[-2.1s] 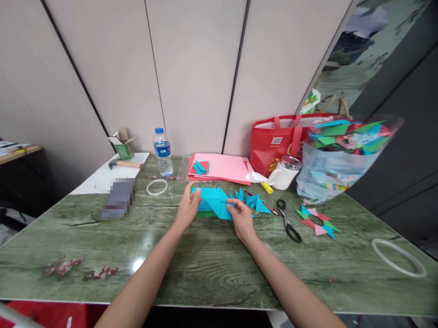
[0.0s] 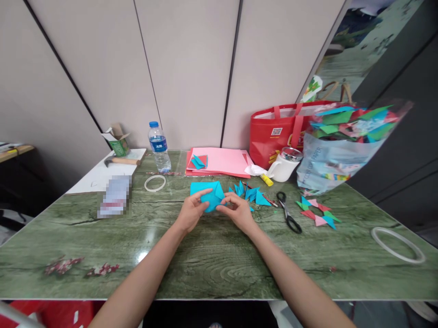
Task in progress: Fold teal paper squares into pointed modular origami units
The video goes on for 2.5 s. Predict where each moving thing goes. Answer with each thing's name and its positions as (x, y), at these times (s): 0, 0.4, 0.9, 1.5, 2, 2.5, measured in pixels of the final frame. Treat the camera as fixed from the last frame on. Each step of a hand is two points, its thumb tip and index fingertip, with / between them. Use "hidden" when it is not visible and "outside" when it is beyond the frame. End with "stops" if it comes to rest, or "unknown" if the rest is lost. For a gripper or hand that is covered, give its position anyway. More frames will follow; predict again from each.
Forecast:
left hand: (213, 204)/(212, 190) (220, 211)/(217, 193) stops

